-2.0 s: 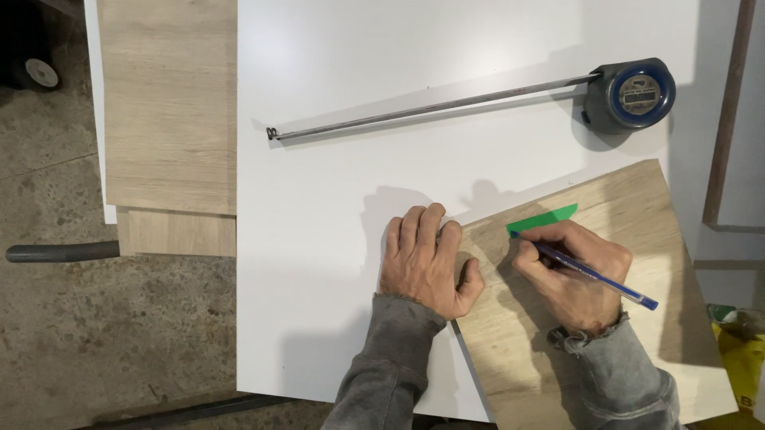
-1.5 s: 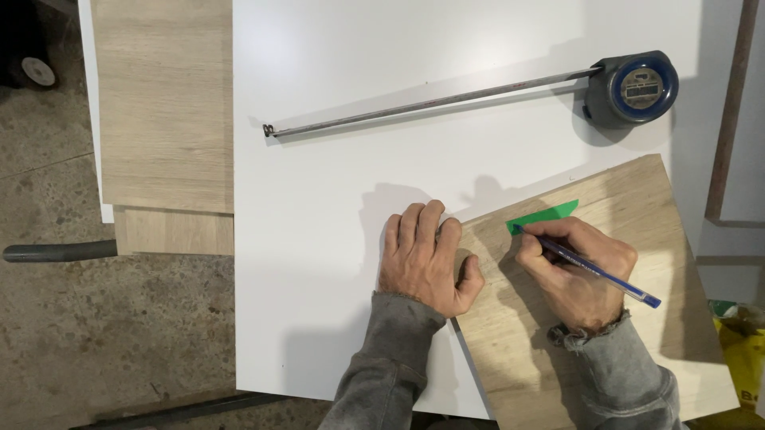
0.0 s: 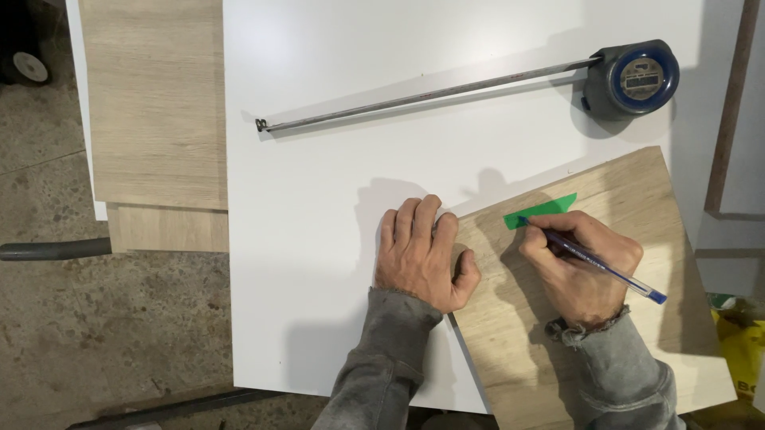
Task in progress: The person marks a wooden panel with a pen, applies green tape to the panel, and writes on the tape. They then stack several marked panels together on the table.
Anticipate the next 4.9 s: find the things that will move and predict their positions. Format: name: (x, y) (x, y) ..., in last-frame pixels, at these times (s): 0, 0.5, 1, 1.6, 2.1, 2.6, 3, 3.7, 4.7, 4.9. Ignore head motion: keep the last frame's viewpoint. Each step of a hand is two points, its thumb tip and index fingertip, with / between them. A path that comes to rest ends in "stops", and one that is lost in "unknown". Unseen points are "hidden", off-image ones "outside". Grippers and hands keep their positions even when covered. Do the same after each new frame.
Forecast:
blue ballpoint pen: (594, 260) (599, 262) (600, 262) (602, 262) (613, 258) (616, 259) (616, 260) (622, 258) (599, 273) (577, 277)
left hand: (461, 258)/(446, 225) (461, 258)/(445, 225) (461, 256)/(446, 222) (460, 258)/(445, 225) (459, 259)/(444, 224) (460, 257)/(444, 225) (460, 257)/(445, 224) (459, 257)/(444, 224) (456, 257)/(444, 222) (444, 258)/(433, 224)
right hand: (531, 226)/(538, 219) (535, 224)/(544, 220) (537, 223)/(546, 219) (541, 222)/(549, 220) (552, 222)/(559, 218) (551, 221)/(560, 216) (553, 221)/(561, 218) (558, 218)/(565, 217) (538, 236)/(540, 225) (529, 245)/(531, 237)

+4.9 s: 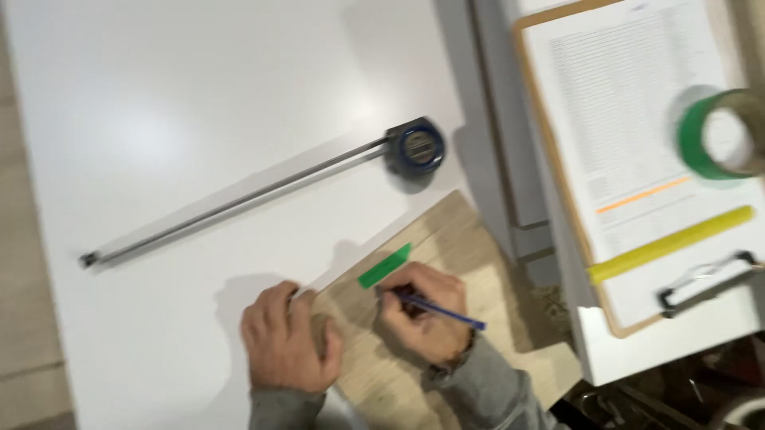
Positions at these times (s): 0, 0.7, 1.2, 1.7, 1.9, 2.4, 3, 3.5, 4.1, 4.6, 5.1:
left hand: (329, 323)/(310, 294) (316, 320)/(312, 279) (318, 320)/(317, 277) (318, 318)/(308, 277) (318, 318)/(306, 277) (318, 319)/(306, 280) (317, 318)/(301, 287) (320, 319)/(305, 288) (324, 316)/(309, 285) (335, 318)/(322, 284) (332, 320)/(319, 286)

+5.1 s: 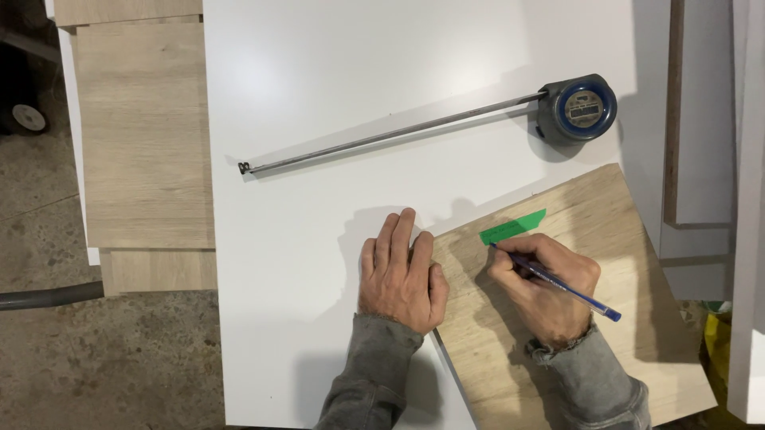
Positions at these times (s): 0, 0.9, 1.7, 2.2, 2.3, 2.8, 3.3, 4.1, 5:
blue ballpoint pen: (557, 282) (560, 280) (566, 279) (567, 280) (576, 284) (572, 277) (548, 277) (541, 280) (570, 281)
left hand: (431, 272)/(424, 237) (430, 273)/(423, 238) (430, 273)/(423, 238) (430, 273)/(422, 238) (429, 273)/(422, 238) (429, 272)/(422, 238) (415, 270)/(409, 237) (399, 268)/(389, 239) (435, 271)/(429, 237)
right hand: (497, 250)/(504, 241) (502, 246)/(510, 239) (505, 244)/(514, 238) (507, 246)/(516, 241) (512, 247)/(520, 243) (517, 248)/(520, 239) (504, 247)/(512, 242) (503, 253)/(512, 251) (515, 247)/(525, 241)

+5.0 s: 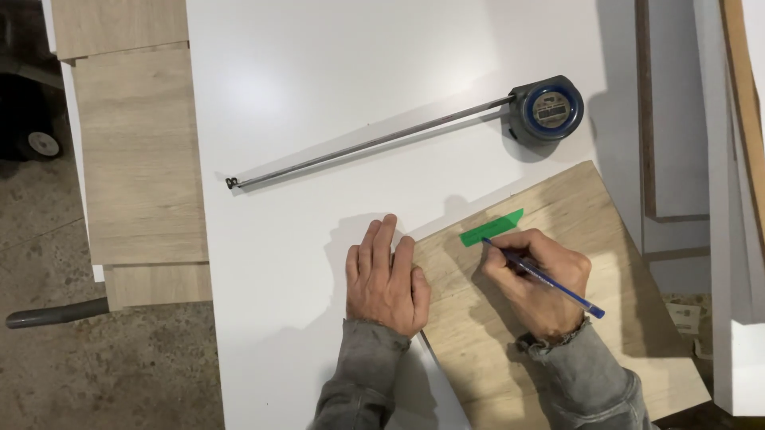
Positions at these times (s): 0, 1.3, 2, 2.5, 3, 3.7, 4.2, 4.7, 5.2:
blue ballpoint pen: (544, 277) (551, 277) (559, 273) (548, 268) (570, 270) (565, 262) (570, 263) (572, 262) (578, 262)
left hand: (414, 274)/(407, 240) (414, 275)/(407, 242) (410, 273)/(401, 241) (392, 269)/(384, 241) (411, 274)/(402, 240) stops
right hand: (489, 247)/(498, 240) (496, 244)/(505, 240) (504, 243)/(513, 236) (505, 243)/(509, 232) (505, 242)/(509, 235) (507, 237)/(512, 227) (509, 237)/(515, 230) (510, 235)/(516, 229) (518, 233)/(523, 228)

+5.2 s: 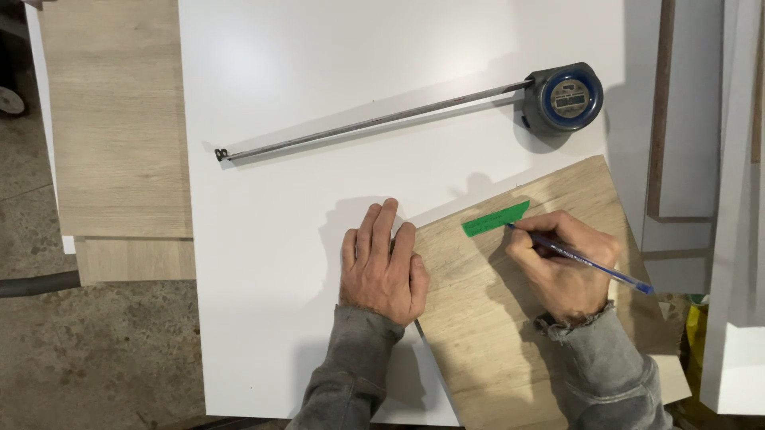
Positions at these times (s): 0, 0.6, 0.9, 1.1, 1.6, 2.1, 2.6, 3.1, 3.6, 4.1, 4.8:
blue ballpoint pen: (581, 257) (601, 322) (552, 340) (494, 342) (441, 366) outside (301, 429) outside outside outside outside
wooden panel with green tape: (545, 306) (531, 305) (482, 334) (421, 320) (345, 346) (326, 336) (369, 318) (417, 306) (396, 314) (389, 338) (348, 388)
large white board: (399, 148) (399, 148) (399, 148) (399, 148) (399, 148) (399, 148) (399, 148) (475, 140) (425, 152) (433, 151) (219, 189)
left hand: (410, 262)/(406, 226) (399, 275)/(385, 251) (403, 415)/(385, 395) (367, 369)/(349, 369) (293, 376)/(306, 374) (280, 349)/(282, 341) (314, 298)/(326, 287) (367, 278)/(342, 264) (353, 293)/(337, 269) (358, 296)/(332, 269) (293, 390)/(289, 325)
right hand: (523, 224)/(528, 220) (591, 280)/(624, 280) (528, 312)/(575, 320) (459, 333)/(506, 322) (395, 357)/(440, 340) (345, 409)/(382, 408) outside/(292, 385) (329, 425)/(373, 402) (308, 412)/(325, 412) outside/(310, 417) outside

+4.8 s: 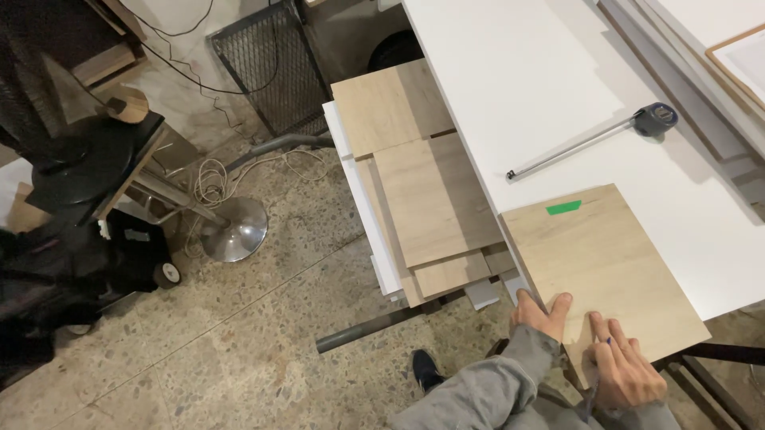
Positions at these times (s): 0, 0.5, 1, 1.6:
blue ballpoint pen: (598, 375) (585, 362) (581, 353) (577, 355)
wooden panel with green tape: (600, 279) (609, 282) (610, 294) (608, 291)
left hand: (568, 296)/(526, 289) (570, 294)/(553, 306) (568, 300)/(556, 318) (563, 301)/(553, 318)
right hand: (583, 351)/(599, 346) (568, 361)/(606, 315) (585, 355)/(598, 318) (566, 354)/(599, 312)

